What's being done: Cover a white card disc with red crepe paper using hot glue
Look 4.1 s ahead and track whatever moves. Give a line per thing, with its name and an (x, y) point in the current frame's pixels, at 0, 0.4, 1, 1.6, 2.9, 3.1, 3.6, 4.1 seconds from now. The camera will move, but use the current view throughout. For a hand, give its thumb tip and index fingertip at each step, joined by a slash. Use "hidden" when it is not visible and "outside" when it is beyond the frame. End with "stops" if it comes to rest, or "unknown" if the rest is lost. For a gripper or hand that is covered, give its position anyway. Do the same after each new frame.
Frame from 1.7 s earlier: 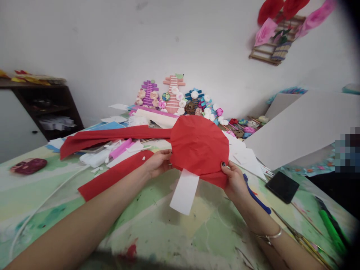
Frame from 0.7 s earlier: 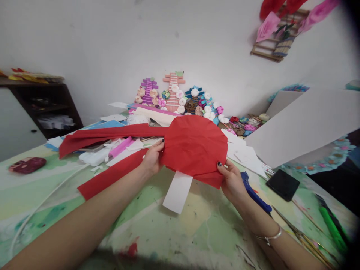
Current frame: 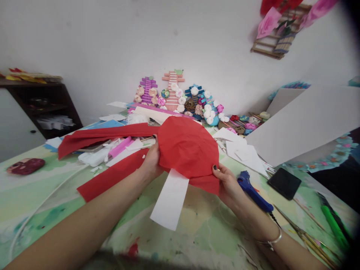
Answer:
red crepe-covered card disc with white handle: (187, 149) (197, 139) (195, 142) (192, 144) (186, 148) (185, 149) (183, 150) (190, 143)
left hand: (166, 134)/(174, 134) (173, 144)/(174, 140) (173, 143)/(176, 137) (166, 143)/(171, 136) (162, 133)/(172, 132) (163, 136)/(172, 133) (152, 133)/(166, 132) (166, 138)/(170, 135)
right hand: (210, 168)/(209, 161) (217, 163)/(216, 155) (215, 164)/(214, 157) (210, 167)/(211, 157) (205, 171)/(206, 163) (205, 172)/(205, 162) (205, 173)/(207, 159) (214, 164)/(213, 161)

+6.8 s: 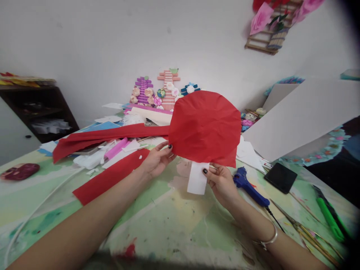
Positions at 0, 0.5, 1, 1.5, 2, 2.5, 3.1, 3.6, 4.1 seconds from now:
red crepe-covered card disc with white handle: (205, 129) (201, 131) (199, 136) (196, 142) (200, 136) (206, 138) stops
left hand: (173, 148)/(171, 142) (187, 157)/(184, 152) (188, 159)/(185, 149) (188, 160)/(185, 149) (186, 158)/(184, 144) (189, 160)/(186, 146) (187, 159)/(185, 150) (192, 162)/(189, 149) (198, 165)/(195, 151)
right hand: (202, 170)/(203, 165) (199, 171)/(198, 168) (199, 174)/(199, 165) (203, 164)/(198, 167) (201, 168)/(202, 170) (201, 168)/(200, 159) (203, 166)/(203, 161) (202, 170)/(199, 167) (202, 169)/(200, 163)

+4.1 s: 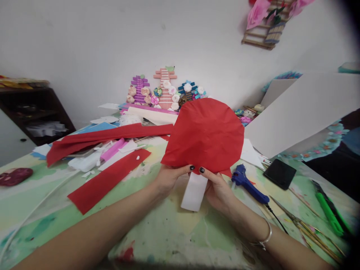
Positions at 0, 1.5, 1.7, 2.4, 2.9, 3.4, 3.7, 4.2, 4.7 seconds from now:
red crepe-covered card disc with white handle: (205, 137) (204, 149) (203, 150) (183, 127) (191, 144) (191, 169) stops
blue hot glue gun: (245, 181) (245, 181) (245, 181) (245, 181) (245, 181) (245, 181) (243, 180) (249, 179) (256, 167)
left hand: (195, 164)/(192, 150) (179, 147)/(184, 144) (181, 148)/(186, 146) (160, 106)/(172, 115) (198, 140)/(183, 155) (205, 219)/(191, 203) (202, 205)/(193, 202) (201, 201)/(190, 201) (194, 198)/(190, 195)
right hand: (200, 168)/(198, 162) (190, 175)/(189, 170) (189, 177)/(189, 171) (169, 165)/(170, 160) (154, 194)/(155, 190) (252, 203)/(253, 198) (242, 191)/(249, 187) (251, 188)/(258, 188) (250, 180)/(249, 175)

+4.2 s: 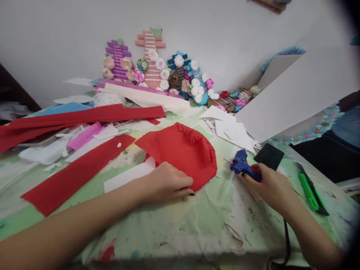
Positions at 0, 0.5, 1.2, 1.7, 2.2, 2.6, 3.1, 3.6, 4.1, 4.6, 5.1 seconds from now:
blue hot glue gun: (243, 166) (258, 155) (210, 174) (203, 176) (201, 175) (209, 175) (226, 178) (230, 179) (229, 183) (232, 178) (196, 173)
left hand: (192, 191)/(179, 191) (184, 188)/(180, 185) (172, 180)/(169, 178) (173, 182)/(170, 178) (175, 183)/(171, 177) (174, 182)/(170, 177) (174, 176)/(167, 173) (173, 175)/(165, 172) stops
right hand: (243, 173)/(249, 173) (245, 167)/(244, 161) (210, 184)/(211, 194) (200, 188)/(203, 197) (200, 187)/(209, 200) (209, 186)/(223, 202) (224, 188)/(239, 208) (227, 188)/(226, 203) (225, 192)/(226, 205) (212, 188)/(221, 184) (192, 180)/(203, 177)

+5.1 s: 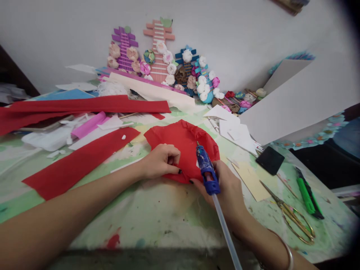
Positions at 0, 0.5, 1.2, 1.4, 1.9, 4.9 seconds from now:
blue hot glue gun: (206, 170) (214, 168) (222, 165) (216, 166) (209, 167) (242, 180)
left hand: (180, 170)/(171, 166) (182, 166)/(175, 164) (175, 164)/(172, 163) (176, 163)/(172, 163) (176, 162)/(173, 162) (182, 157)/(179, 156)
right hand: (198, 177)/(208, 174) (201, 175)/(212, 171) (209, 171)/(217, 180) (203, 173)/(211, 182) (197, 175)/(204, 180) unknown

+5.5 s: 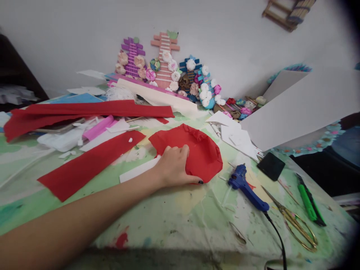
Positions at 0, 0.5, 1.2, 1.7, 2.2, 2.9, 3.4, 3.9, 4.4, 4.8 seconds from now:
red crepe-covered card disc with white handle: (188, 154) (186, 153) (187, 153) (189, 149) (194, 148) stops
left hand: (202, 180)/(186, 160) (200, 177)/(186, 162) (185, 147)/(177, 150) (181, 150)/(177, 148) (161, 148)/(169, 145) (170, 156)/(181, 155) (181, 161)/(188, 165) (186, 163)/(189, 165) (185, 169)/(188, 169) (190, 167)/(191, 158)

